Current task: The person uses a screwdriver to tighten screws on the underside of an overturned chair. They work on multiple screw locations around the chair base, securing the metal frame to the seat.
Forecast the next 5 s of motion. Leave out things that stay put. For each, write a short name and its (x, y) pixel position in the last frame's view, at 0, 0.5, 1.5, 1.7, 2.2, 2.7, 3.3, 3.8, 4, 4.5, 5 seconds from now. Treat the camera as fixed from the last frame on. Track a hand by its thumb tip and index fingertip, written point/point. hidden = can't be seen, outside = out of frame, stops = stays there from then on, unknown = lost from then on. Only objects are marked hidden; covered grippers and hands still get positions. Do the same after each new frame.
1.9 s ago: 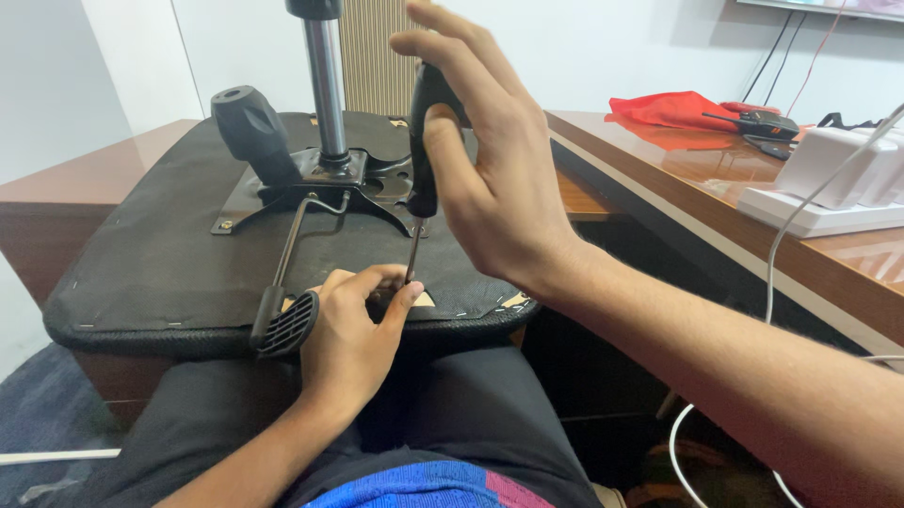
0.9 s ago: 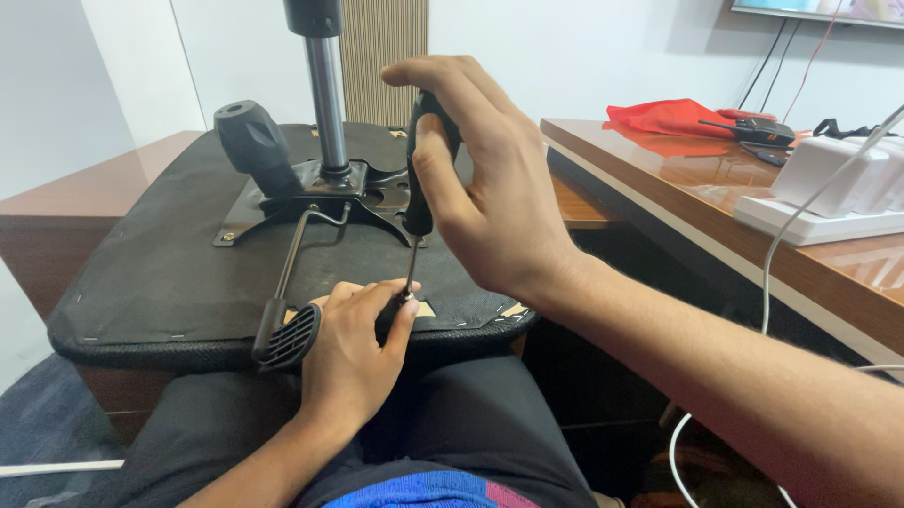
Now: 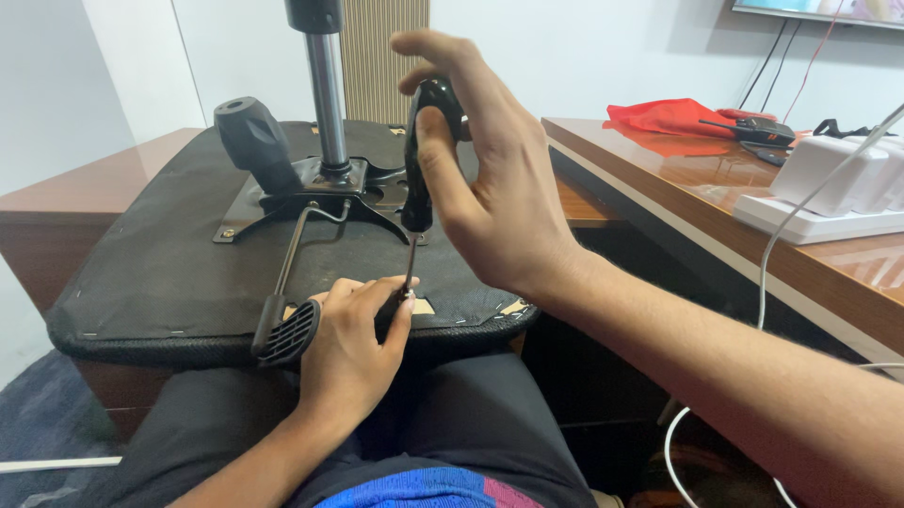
black-handled screwdriver: (418, 185) (421, 187) (429, 194) (433, 194) (439, 193) (434, 197) (441, 192) (437, 191) (439, 186) (438, 197) (441, 195)
right hand: (432, 123)/(398, 54) (416, 115)/(405, 102) (408, 117)/(414, 126) (436, 125)/(420, 122) (456, 139)/(428, 112) (426, 127)/(427, 117) (463, 146)/(418, 91) (449, 130)/(426, 104) (446, 121)/(433, 82) (426, 128)/(440, 134) (455, 131)/(427, 96)

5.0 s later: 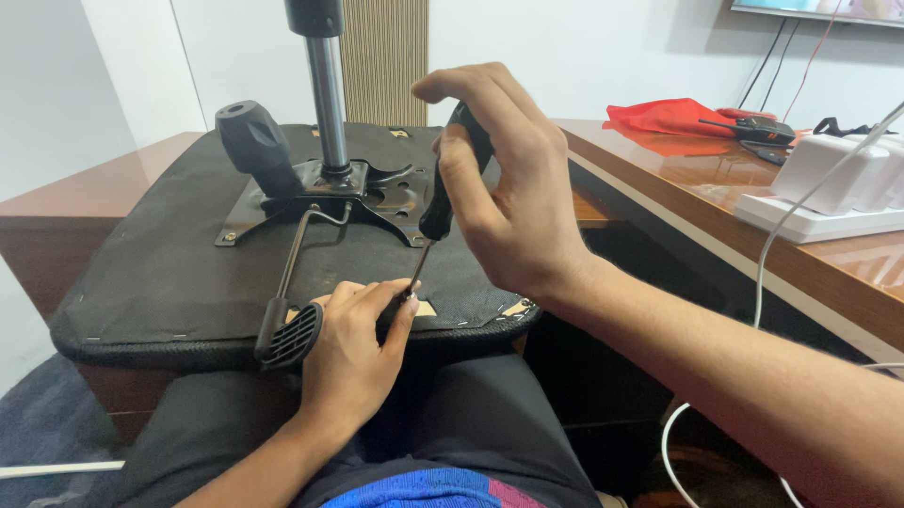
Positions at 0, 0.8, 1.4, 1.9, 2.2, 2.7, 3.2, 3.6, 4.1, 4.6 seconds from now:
right hand: (454, 132)/(427, 97) (454, 139)/(426, 119) (457, 145)/(417, 98) (430, 124)/(417, 110) (442, 147)/(419, 105) (455, 150)/(421, 87) (431, 142)/(429, 114) (471, 163)/(428, 99) (462, 146)/(437, 95) (435, 129)/(436, 112)

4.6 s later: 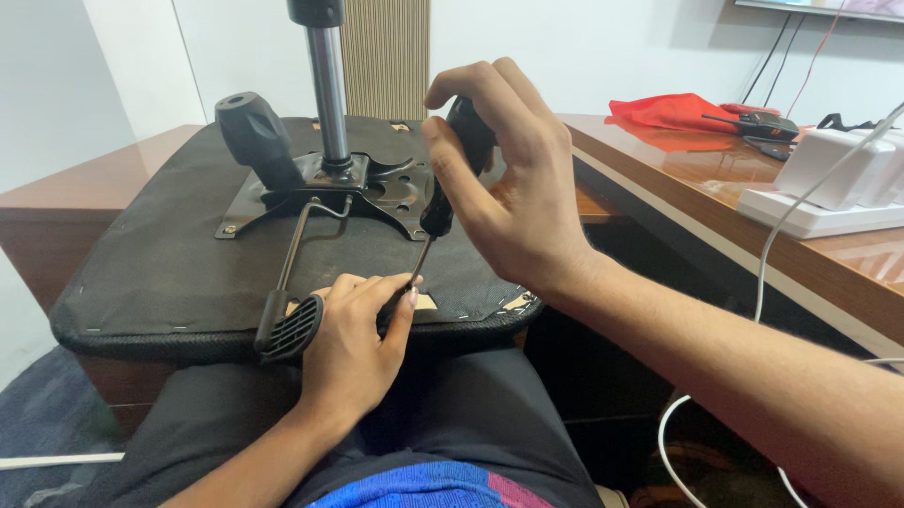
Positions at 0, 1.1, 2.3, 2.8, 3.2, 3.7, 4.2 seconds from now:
right hand: (435, 126)/(436, 108) (422, 129)/(417, 96) (432, 134)/(426, 110) (470, 144)/(425, 88) (461, 138)/(421, 80) (423, 122)/(425, 116) (457, 140)/(426, 111)

